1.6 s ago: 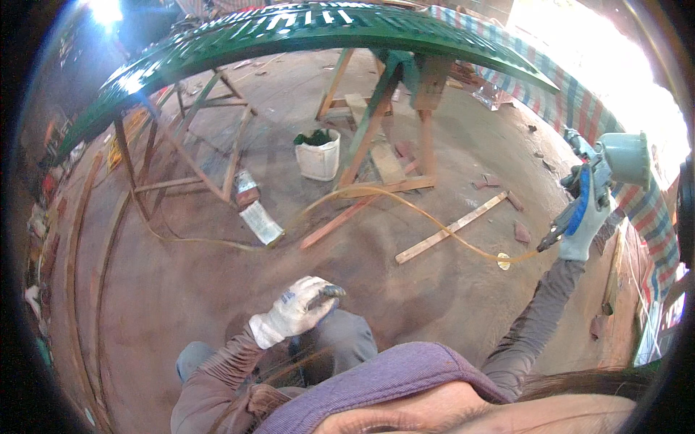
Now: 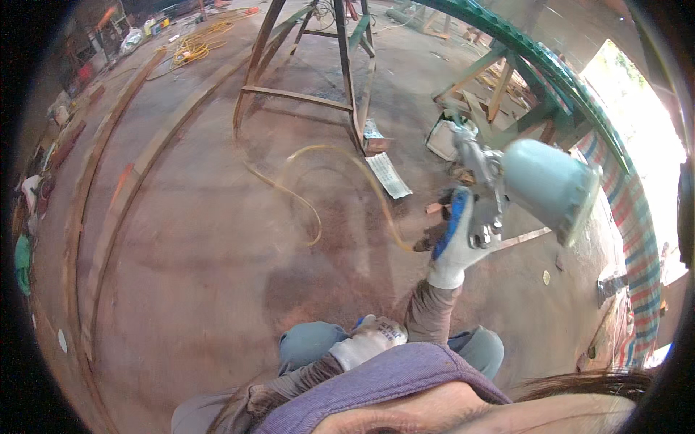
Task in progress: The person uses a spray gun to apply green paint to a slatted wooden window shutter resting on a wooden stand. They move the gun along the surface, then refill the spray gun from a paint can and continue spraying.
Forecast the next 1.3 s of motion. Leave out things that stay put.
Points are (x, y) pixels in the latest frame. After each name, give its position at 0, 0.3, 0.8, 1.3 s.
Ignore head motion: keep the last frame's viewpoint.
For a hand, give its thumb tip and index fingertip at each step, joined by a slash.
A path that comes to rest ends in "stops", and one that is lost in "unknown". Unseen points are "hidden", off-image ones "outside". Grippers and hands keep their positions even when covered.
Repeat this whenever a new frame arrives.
spray gun with pale blue cup: (502, 182) (470, 160) (560, 214) (549, 202)
yellow air hose: (337, 150) (300, 191) (412, 139) (387, 137)
left hand: (401, 351)/(402, 337) (396, 345)/(397, 332) (406, 341)/(405, 328) (409, 336)/(409, 323)
right hand: (471, 200)/(488, 187) (429, 180)/(448, 159) (540, 211)/(540, 207) (526, 201)/(528, 195)

